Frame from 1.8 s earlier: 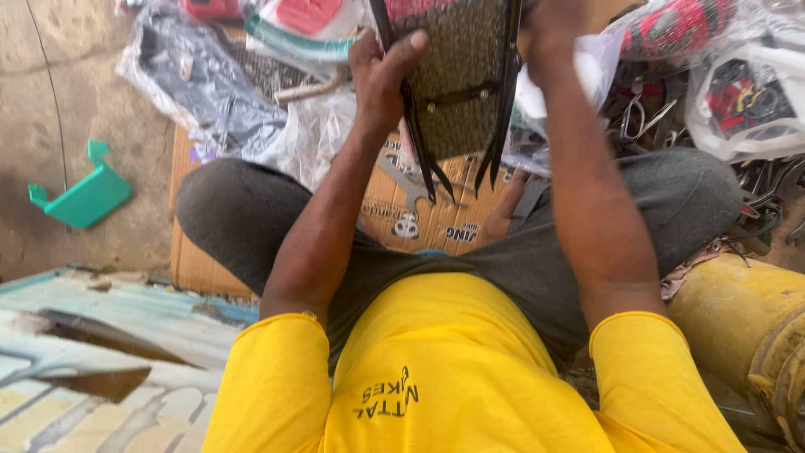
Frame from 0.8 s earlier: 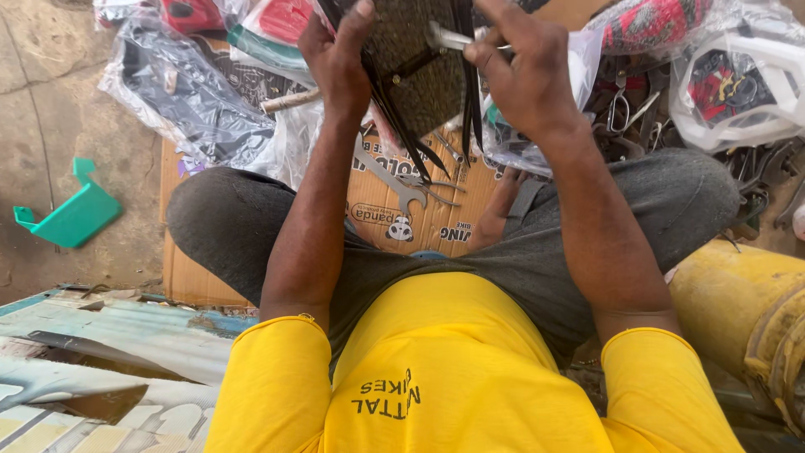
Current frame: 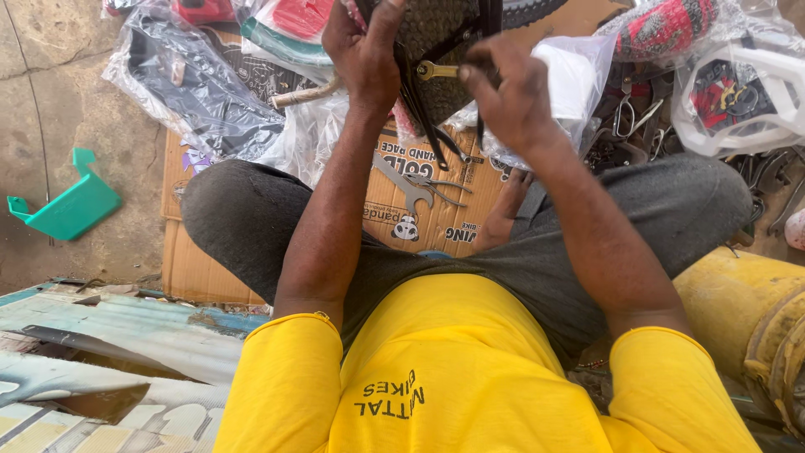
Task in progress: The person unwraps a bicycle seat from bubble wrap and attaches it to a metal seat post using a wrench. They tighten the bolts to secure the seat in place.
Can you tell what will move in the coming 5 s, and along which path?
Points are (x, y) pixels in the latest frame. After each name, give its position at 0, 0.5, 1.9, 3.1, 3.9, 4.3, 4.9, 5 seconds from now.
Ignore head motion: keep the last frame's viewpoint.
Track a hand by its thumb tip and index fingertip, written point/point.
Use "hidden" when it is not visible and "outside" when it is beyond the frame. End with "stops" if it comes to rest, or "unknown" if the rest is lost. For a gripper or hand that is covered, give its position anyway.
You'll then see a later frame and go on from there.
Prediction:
bubble-wrapped bicycle seat with black metal frame: (438, 44) (441, 43) (431, 48) (401, 37) (428, 36) (428, 39) (414, 27) (424, 27)
small brass-coloured wrench: (445, 72) (419, 90) (414, 103) hidden (442, 57) (437, 66) (441, 61) (444, 56)
left hand: (385, 2)/(381, 5) (387, 7)/(380, 8) (378, 12)/(373, 24) outside outside/(379, 3) outside outside outside
right hand: (463, 71)/(468, 60) (411, 142)/(409, 113) (422, 168)/(406, 151) outside (465, 49)/(463, 48) (447, 70)/(452, 80) (455, 72)/(453, 64) (462, 61)/(463, 53)

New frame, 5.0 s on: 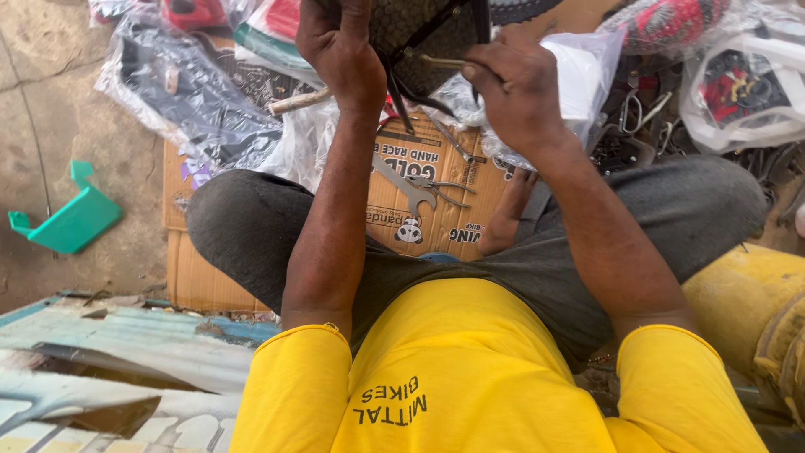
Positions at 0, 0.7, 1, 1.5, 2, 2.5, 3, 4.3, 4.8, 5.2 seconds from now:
bubble-wrapped bicycle seat with black metal frame: (425, 35) (436, 47) (423, 40) (409, 37) (429, 45) (430, 47) (417, 46) (430, 49) (423, 39) (432, 43)
small brass-coloured wrench: (447, 63) (442, 72) (418, 80) (428, 76) (433, 72) (423, 83) (431, 81) (419, 80) (429, 79) (430, 74)
left hand: outside (402, 13)/(399, 5) outside outside (378, 7)/(378, 6) (368, 5)/(369, 2) outside outside/(366, 0) outside (373, 3)/outside
right hand: (465, 68)/(465, 59) (465, 73)/(477, 64) (429, 113)/(432, 129) (445, 97)/(438, 93) (451, 70)/(460, 72) (436, 86)/(426, 103) (441, 84)/(436, 104) (434, 86)/(427, 104) (438, 88)/(431, 105) (444, 77)/(449, 86)

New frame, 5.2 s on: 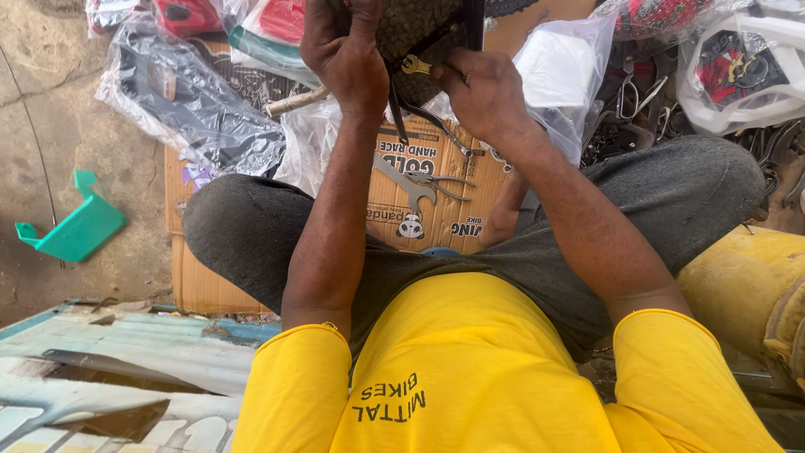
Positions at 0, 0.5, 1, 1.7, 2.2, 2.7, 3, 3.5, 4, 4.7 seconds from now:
bubble-wrapped bicycle seat with black metal frame: (423, 35) (409, 37) outside outside (442, 75) (437, 74) (441, 77) (447, 49) (435, 49) (439, 42)
small brass-coloured wrench: (423, 68) (403, 85) (487, 90) hidden hidden (593, 28) (531, 55) (429, 100) (432, 100) (435, 99)
left hand: outside outside (277, 16)/outside (380, 47)/(422, 42) (420, 61)/(397, 19) (424, 59)/(400, 33) (416, 57)/(389, 15) (415, 34)/(398, 27) stops
right hand: (437, 69)/(442, 79) (413, 88)/(416, 105) (461, 86)/(438, 92) (494, 31)/(509, 14) (515, 23)/(501, 31) outside (495, 42)/(510, 31) (425, 84)/(425, 72) (428, 78)/(420, 66) (424, 77)/(423, 66)

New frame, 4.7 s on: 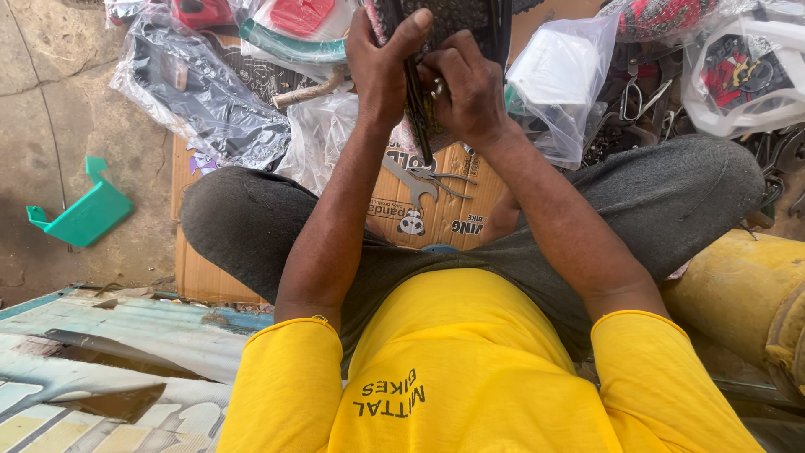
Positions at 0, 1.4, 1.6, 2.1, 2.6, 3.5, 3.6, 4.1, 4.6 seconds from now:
bubble-wrapped bicycle seat with black metal frame: (443, 31) (436, 67) (435, 71) (434, 41) (434, 61) (429, 56) (430, 59) (436, 43) (432, 59)
small brass-coloured wrench: (438, 88) (439, 71) (432, 70) (422, 80) (431, 62) (429, 57) (430, 59) (430, 81) (432, 59)
left hand: (417, 23)/(400, 19) (446, 42)/(412, 18) (440, 41)/(409, 15) (390, 13)/outside (433, 36)/(398, 0) (426, 32)/outside (432, 35)/(398, 1) (412, 27)/outside (426, 34)/(395, 2)
right hand: (428, 66)/(426, 55) (461, 62)/(461, 71) (445, 54)/(459, 60) (444, 87)/(433, 79) (458, 48)/(462, 50) (447, 53)/(453, 51) (445, 46)/(457, 47) (439, 86)/(442, 88) (461, 43)/(459, 52)

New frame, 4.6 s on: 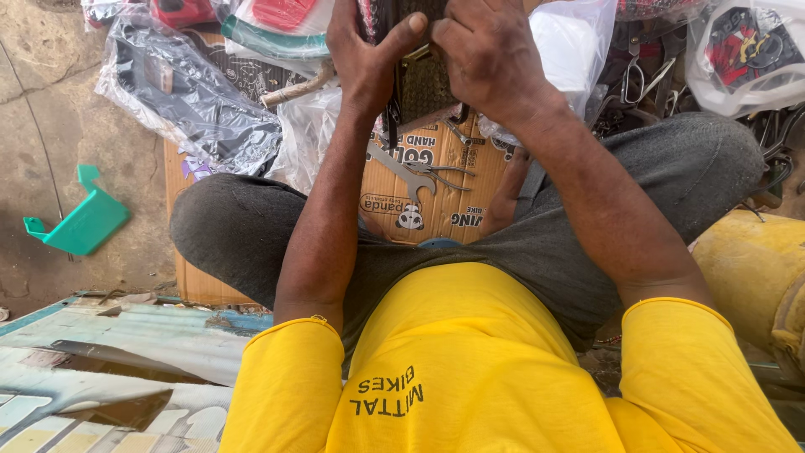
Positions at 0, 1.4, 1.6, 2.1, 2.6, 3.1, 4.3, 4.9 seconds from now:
bubble-wrapped bicycle seat with black metal frame: (421, 53) (410, 27) (410, 23) (420, 50) (417, 36) (403, 22) (416, 31) (418, 30)
small brass-coloured wrench: (421, 53) (389, 64) (403, 71) (407, 67) (411, 62) (389, 71) (404, 68) (410, 58)
left hand: (413, 27)/outside (363, 9)/outside (372, 14)/outside (422, 34)/outside (392, 25)/outside (370, 4)/outside (388, 21)/outside (389, 11)/outside
right hand: (451, 35)/(449, 44) (395, 81)/(393, 97) (414, 81)/(414, 91) (444, 36)/(449, 42) (437, 60)/(448, 66) (400, 94)/(396, 107) (421, 73)/(421, 86) (426, 64)/(430, 71)

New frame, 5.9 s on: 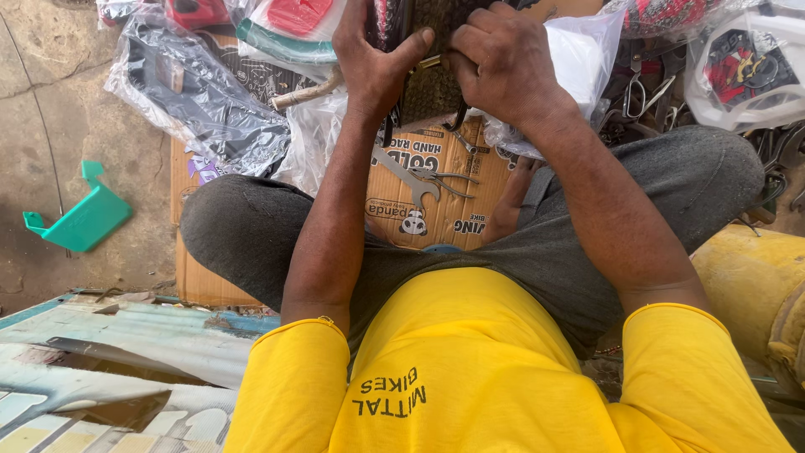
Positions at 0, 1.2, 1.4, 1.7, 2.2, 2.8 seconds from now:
bubble-wrapped bicycle seat with black metal frame: (430, 50) (422, 36) (435, 41) (433, 55) (430, 39) (405, 46)
small brass-coloured wrench: (430, 62) (415, 75) (427, 65) (431, 70) (418, 72) (457, 112)
left hand: (426, 34)/outside (394, 18)/outside (416, 29)/outside (426, 42)/(396, 2) (415, 36)/outside (371, 4)/outside
right hand: (452, 55)/(465, 55) (431, 84)/(434, 93) (449, 65)/(453, 63) (457, 62)/(460, 65) (440, 66)/(440, 71) (475, 108)/(479, 114)

